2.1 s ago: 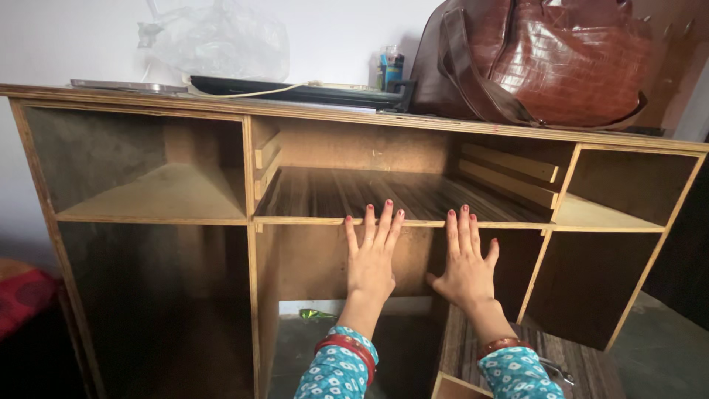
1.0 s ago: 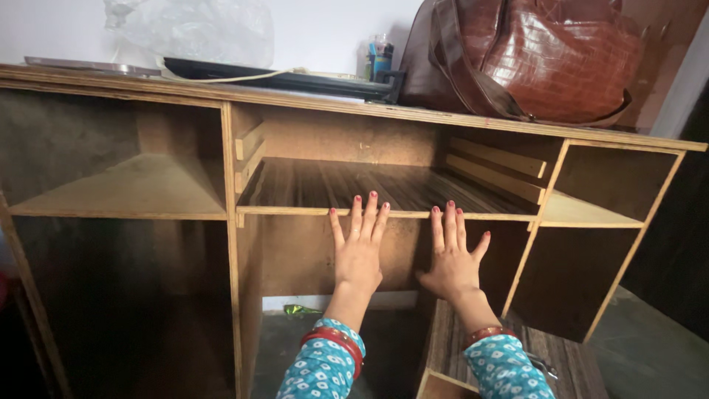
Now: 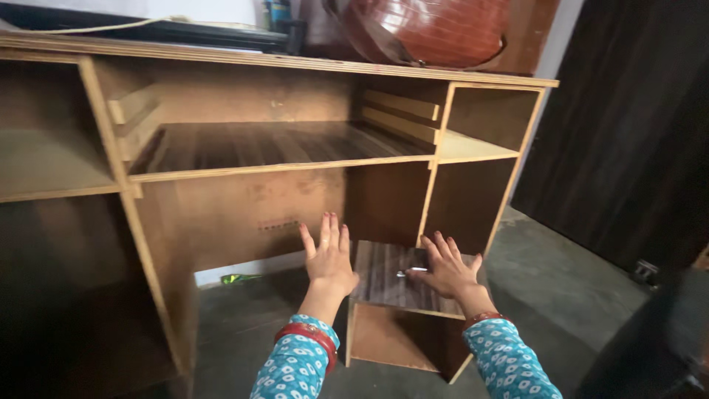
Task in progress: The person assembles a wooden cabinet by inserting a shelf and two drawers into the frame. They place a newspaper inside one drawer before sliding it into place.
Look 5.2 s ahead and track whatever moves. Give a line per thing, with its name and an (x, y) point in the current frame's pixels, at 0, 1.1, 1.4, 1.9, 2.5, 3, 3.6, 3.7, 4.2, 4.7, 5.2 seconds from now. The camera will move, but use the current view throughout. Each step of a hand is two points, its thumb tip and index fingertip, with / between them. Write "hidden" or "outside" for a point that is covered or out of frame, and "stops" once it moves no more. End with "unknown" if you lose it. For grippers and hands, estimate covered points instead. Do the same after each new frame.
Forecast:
wooden drawer with striped front and metal handle: (405, 305) (436, 320) (380, 371) outside outside outside (289, 365) (290, 364) (294, 367) (299, 360) (306, 356)
left hand: (355, 277)/(343, 225) (394, 289)/(356, 249) (398, 289)/(369, 278) (377, 293)/(357, 279) (343, 339)/(355, 294) (307, 332)/(315, 333) (304, 357)/(308, 365) (302, 362)/(308, 370) outside/(309, 378) outside/(307, 386) outside/(304, 393)
right hand: (408, 277)/(424, 238) (401, 262)/(412, 262) (403, 251)/(408, 262) (407, 281)/(424, 276) (377, 365)/(364, 314) (333, 380)/(344, 340) (332, 397)/(332, 361) outside/(335, 368) outside/(328, 387) outside/(341, 381) outside/(356, 392)

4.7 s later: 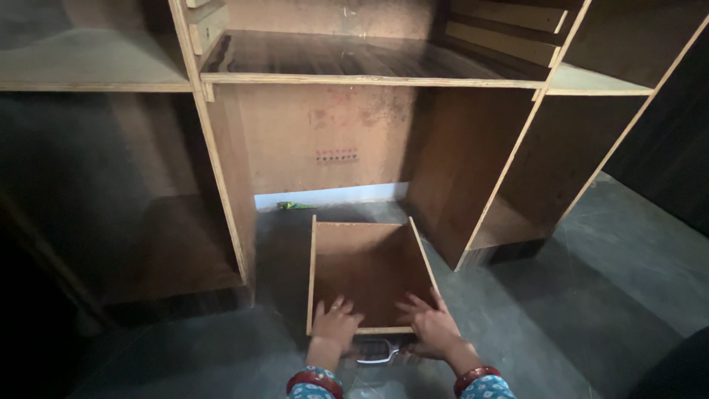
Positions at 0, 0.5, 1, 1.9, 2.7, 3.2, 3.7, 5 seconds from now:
wooden drawer with striped front and metal handle: (368, 286) (372, 285) (373, 289) (371, 289) (337, 336) (269, 393) outside hidden
left hand: (358, 341)/(360, 315) (350, 341)/(357, 321) (342, 344)/(353, 319) (349, 341)/(352, 335) outside/(308, 361) outside/(241, 379) outside unknown
right hand: (404, 355)/(394, 317) (408, 351)/(408, 329) (416, 357)/(395, 315) (411, 354)/(413, 327) outside/(408, 349) outside/(365, 387) outside/(336, 394) unknown

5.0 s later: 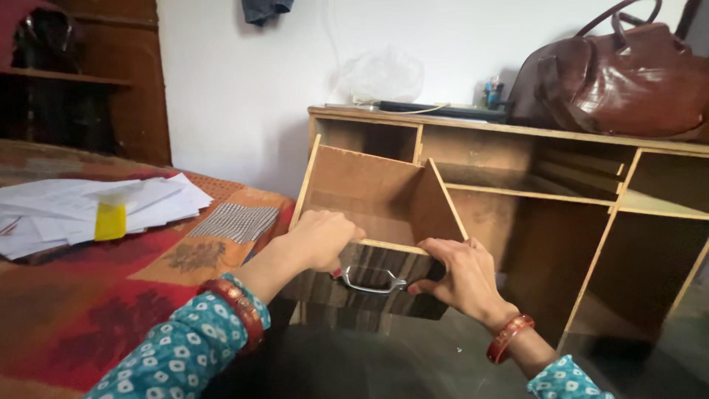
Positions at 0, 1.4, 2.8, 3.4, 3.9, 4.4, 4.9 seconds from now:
wooden drawer with striped front and metal handle: (374, 227) (352, 194) (375, 178) (368, 169) (363, 170) (363, 167) (371, 163)
left hand: (335, 264)/(356, 241) (310, 215)/(321, 190) (365, 196)/(366, 177) (358, 199)/(357, 173) (355, 193)/(351, 169) (353, 193)/(353, 167) (367, 205)/(362, 162)
right hand: (414, 290)/(423, 253) (367, 206)/(396, 204) (363, 219)/(383, 195) (360, 198)/(374, 174) (358, 208)/(366, 169) (362, 217)/(362, 164) (372, 206)/(375, 165)

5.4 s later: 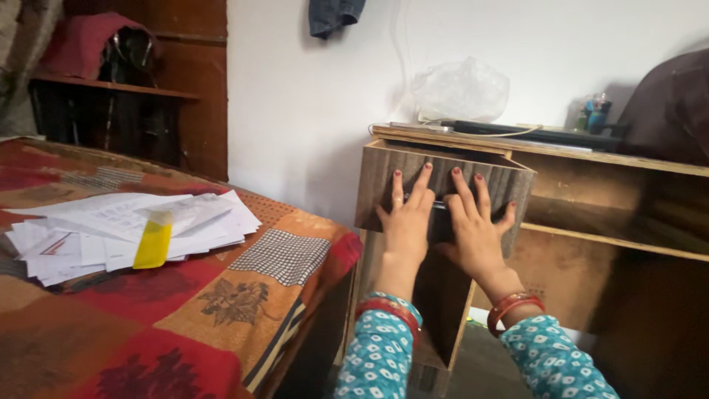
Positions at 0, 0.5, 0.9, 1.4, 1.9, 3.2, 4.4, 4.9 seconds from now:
wooden drawer with striped front and metal handle: (443, 194) (441, 192) (447, 192) (442, 188) (439, 186) (436, 180) stops
left hand: (422, 225)/(429, 198) (432, 239)/(429, 196) (445, 246)/(432, 187) (425, 240)/(429, 185) (419, 236)/(422, 180) (400, 227)/(394, 190) (441, 208)/(436, 168) (404, 227)/(386, 187)
right hand: (441, 247)/(446, 201) (443, 241)/(444, 201) (443, 232)/(448, 188) (445, 242)/(445, 184) (448, 244)/(444, 183) (457, 229)/(476, 182) (486, 212)/(480, 167) (450, 239)/(435, 200)

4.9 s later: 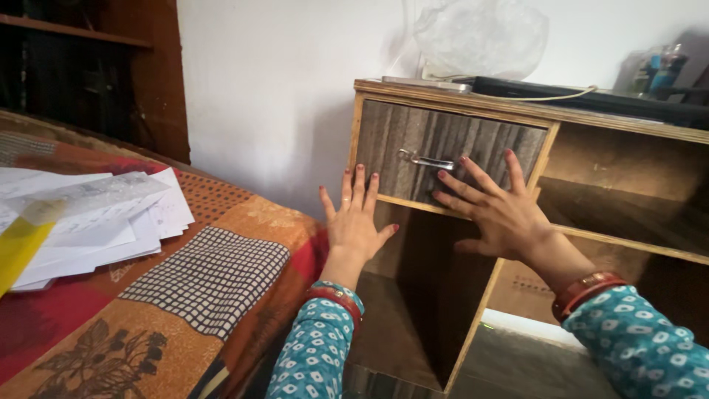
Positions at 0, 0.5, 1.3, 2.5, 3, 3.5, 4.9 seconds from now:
left hand: (397, 227)/(374, 172) (442, 262)/(451, 211) (469, 234)/(476, 192) (432, 189)/(426, 143) (384, 193)/(372, 145) (412, 254)/(410, 196) outside
right hand: (458, 249)/(440, 192) (474, 264)/(466, 200) (495, 259)/(512, 187) (458, 223)/(471, 147) (457, 230)/(464, 155) (496, 295)/(491, 205) outside

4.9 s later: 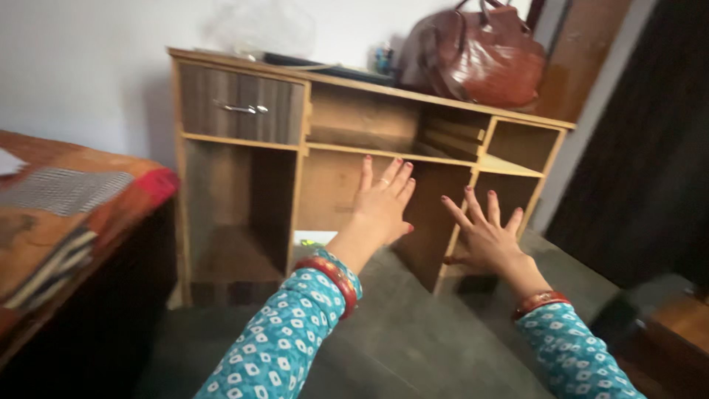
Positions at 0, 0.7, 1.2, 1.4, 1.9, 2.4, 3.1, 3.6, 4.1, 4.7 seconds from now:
left hand: (410, 230)/(411, 179) (501, 254)/(502, 204) (663, 315)/(666, 249) outside outside outside outside outside outside outside
right hand: (447, 267)/(447, 200) (537, 295)/(546, 229) (698, 365)/outside outside outside outside unknown

